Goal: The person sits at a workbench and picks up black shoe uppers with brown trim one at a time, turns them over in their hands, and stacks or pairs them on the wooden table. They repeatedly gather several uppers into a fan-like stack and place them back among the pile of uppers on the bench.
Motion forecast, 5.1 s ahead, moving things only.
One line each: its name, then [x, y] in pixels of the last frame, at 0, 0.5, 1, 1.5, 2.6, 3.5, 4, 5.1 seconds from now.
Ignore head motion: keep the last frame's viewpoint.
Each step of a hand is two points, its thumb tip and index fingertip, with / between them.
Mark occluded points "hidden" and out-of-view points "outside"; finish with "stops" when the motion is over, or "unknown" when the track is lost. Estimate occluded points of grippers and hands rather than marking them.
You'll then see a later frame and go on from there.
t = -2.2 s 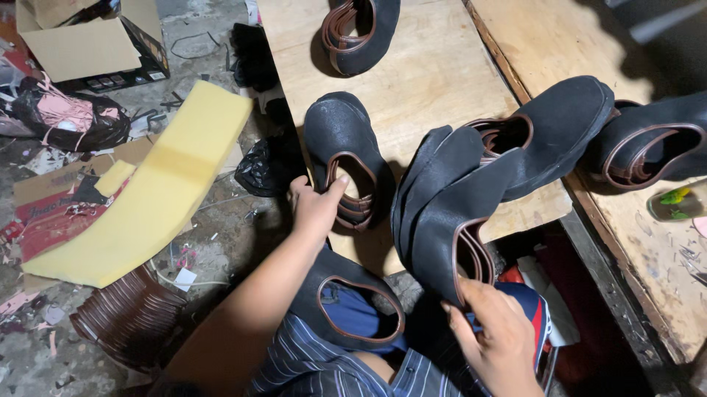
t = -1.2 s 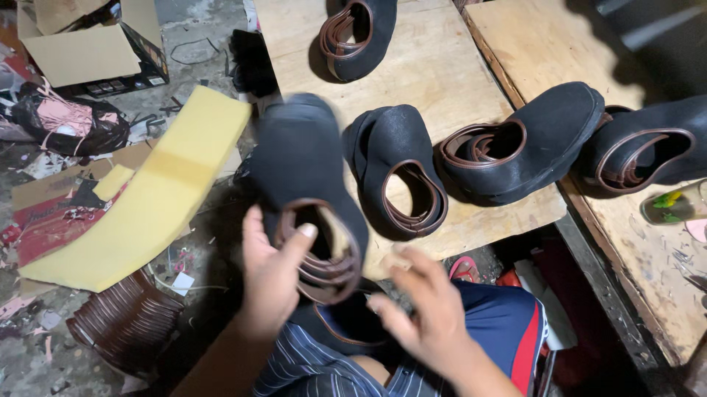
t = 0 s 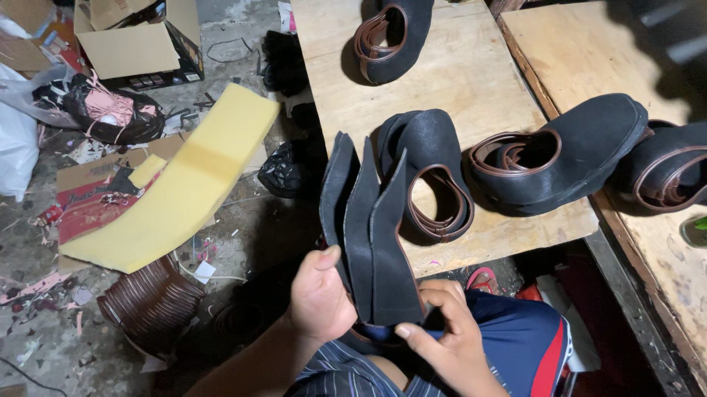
stack of black shoe uppers with brown trim: [370, 237] [377, 238] [394, 238] [367, 215] [392, 262] [406, 267] [404, 263] [397, 255]
left hand: [335, 248]/[382, 238] [370, 266]/[396, 257] [370, 268]/[397, 247] [312, 272]/[346, 278] [403, 310]/[409, 276] [382, 310]/[400, 290] [372, 288]/[377, 283] [390, 296]/[391, 286]
right hand: [404, 329]/[416, 304] [402, 334]/[410, 310] [406, 335]/[404, 304] [465, 307]/[434, 265] [437, 293]/[417, 287] [427, 305]/[431, 269] [440, 305]/[452, 283] [420, 295]/[420, 274]

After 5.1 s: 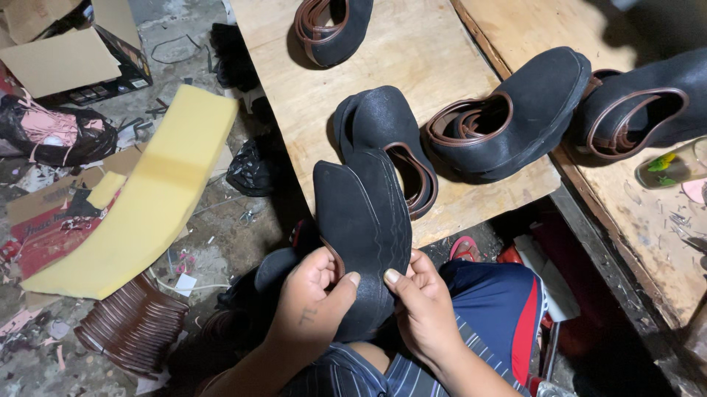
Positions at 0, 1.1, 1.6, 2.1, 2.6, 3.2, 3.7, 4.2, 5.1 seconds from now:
stack of black shoe uppers with brown trim: [362, 237] [272, 206] [281, 195] [287, 202] [289, 196] [298, 196] [369, 164] [360, 127] hidden
stack of black shoe uppers with brown trim: [387, 138] [377, 154] [351, 210] [360, 228] [365, 229] [378, 226] [447, 176] [372, 164] outside
single black shoe upper with brown trim: [274, 270] [274, 270] [274, 270] [274, 270] [274, 270] [274, 270] [274, 270] [274, 270] [316, 265]
left hand: [358, 279]/[358, 269] [301, 240]/[286, 211] [326, 245]/[304, 202] [330, 248]/[318, 206] [335, 250]/[317, 206] [343, 244]/[335, 206] [375, 208]/[373, 176] [327, 215]/[329, 205] [282, 278]/[273, 257]
right hand: [391, 274]/[390, 252] [397, 228]/[401, 207] [397, 299]/[401, 282] [401, 315]/[400, 295] [400, 316]/[399, 294] [409, 307]/[408, 285] [439, 279]/[451, 264] [373, 266]/[370, 224] [381, 68]/[396, 18]

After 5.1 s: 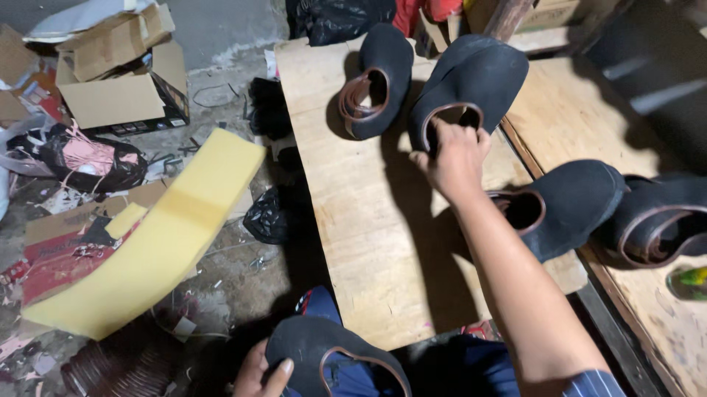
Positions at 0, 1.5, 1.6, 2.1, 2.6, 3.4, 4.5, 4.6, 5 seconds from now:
stack of black shoe uppers with brown trim: [466, 90] [453, 132] stops
single black shoe upper with brown trim: [329, 358] outside outside outside [406, 385] [369, 353] [370, 368] stops
stack of black shoe uppers with brown trim: [558, 210] [558, 210] [558, 210] [558, 210] [558, 210] [558, 210] [505, 243] [487, 247] [474, 252]
left hand: [288, 359]/[281, 333] [340, 337]/[353, 316] [343, 340]/[356, 318] [364, 350]/[377, 323] [369, 365]/[384, 338] [331, 308]/[330, 287] [323, 335]/[317, 309] [335, 337]/[329, 309] [332, 359]/[321, 324]
right hand: [414, 162]/[433, 122] outside/[437, 373] [436, 396]/[438, 374] [448, 386]/[451, 369] [420, 394]/[411, 367] outside [475, 303]/[479, 281] [477, 311]/[470, 291] [469, 313]/[460, 292]

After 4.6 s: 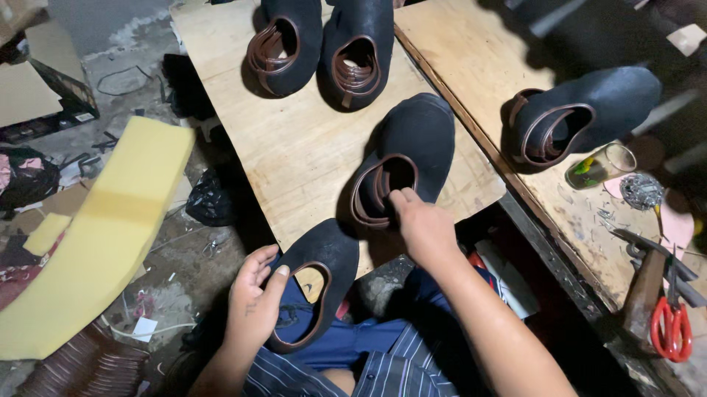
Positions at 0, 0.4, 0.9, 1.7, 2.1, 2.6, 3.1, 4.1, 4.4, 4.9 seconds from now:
stack of black shoe uppers with brown trim: [357, 50] [357, 50] [357, 50] [357, 50] [357, 50] [357, 50] [357, 50] [377, 31] [393, 9] [353, 140]
single black shoe upper with brown trim: [313, 278] [310, 281] [297, 265] [308, 268] [308, 269] [307, 269] [305, 274] [298, 289] stops
stack of black shoe uppers with brown trim: [405, 158] [398, 167] [401, 164] [402, 166] [417, 161] [424, 169] stops
left hand: [284, 270]/[275, 249] [286, 292]/[270, 264] [264, 285]/[271, 260] [281, 289]/[271, 266] [280, 281]/[265, 258] [276, 290]/[269, 265] [279, 276]/[264, 256] [374, 99]/[369, 60] [378, 95]/[371, 65] [339, 238]/[326, 197]
right hand: [408, 218]/[399, 202] [402, 223]/[392, 206] [400, 224]/[390, 204] [401, 226]/[388, 194] [400, 248]/[395, 201] [413, 241]/[405, 205] [410, 249]/[421, 206] [451, 248]/[467, 231] [453, 249]/[466, 236] [453, 262]/[465, 255]

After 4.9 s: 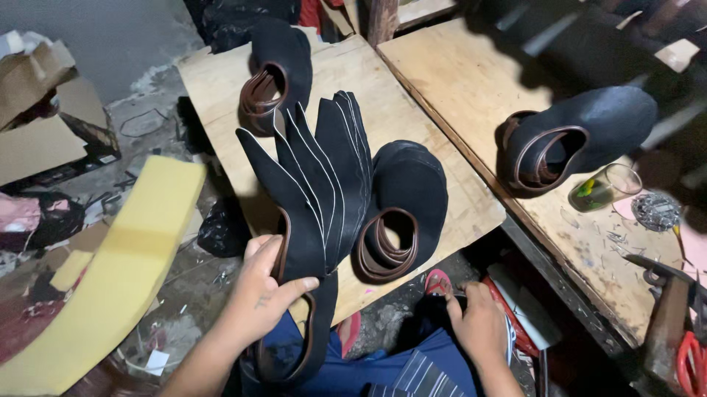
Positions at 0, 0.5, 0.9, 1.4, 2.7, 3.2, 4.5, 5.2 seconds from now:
stack of black shoe uppers with brown trim: [315, 187] [277, 245] [283, 287] [313, 310] [329, 307] stops
left hand: [314, 282]/[301, 240] [284, 350]/[270, 308] [284, 373]/[285, 321] outside/[304, 335] outside/[312, 350] outside/[311, 352] outside/[311, 346] outside/[314, 348]
right hand: [450, 297]/[462, 288] [447, 308]/[459, 298] [418, 311]/[415, 301] [376, 310]/[369, 286] [372, 318]/[364, 285] [372, 317]/[357, 295] [359, 334]/[354, 298] [371, 324]/[355, 299]

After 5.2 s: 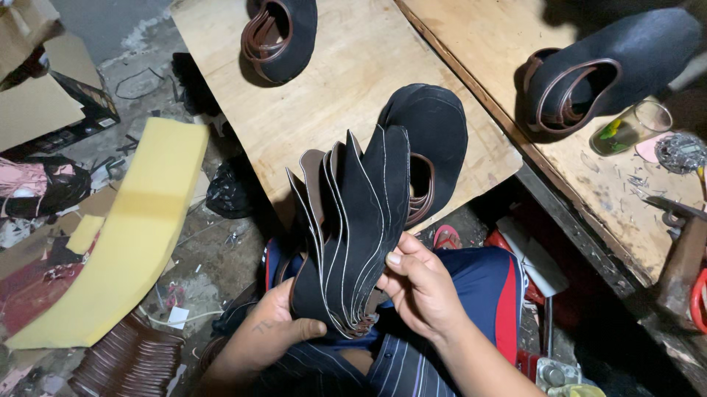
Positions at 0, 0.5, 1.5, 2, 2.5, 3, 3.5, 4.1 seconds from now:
stack of black shoe uppers with brown trim: [351, 232] [344, 231] [347, 225] [357, 216] [344, 247] [343, 245] [314, 239] [318, 224]
left hand: [326, 326]/[334, 282] [316, 323]/[328, 280] [326, 326]/[331, 279] [329, 325]/[331, 281] [336, 308]/[314, 264] [252, 274]/[338, 244] [297, 274]/[325, 235] [291, 259]/[330, 226]
right hand: [393, 255]/[376, 232] [384, 257]/[378, 239] [398, 250]/[387, 234] [389, 254]/[389, 220] [415, 269]/[395, 219] [398, 240]/[381, 264] [405, 269]/[396, 252] [362, 307]/[372, 291]

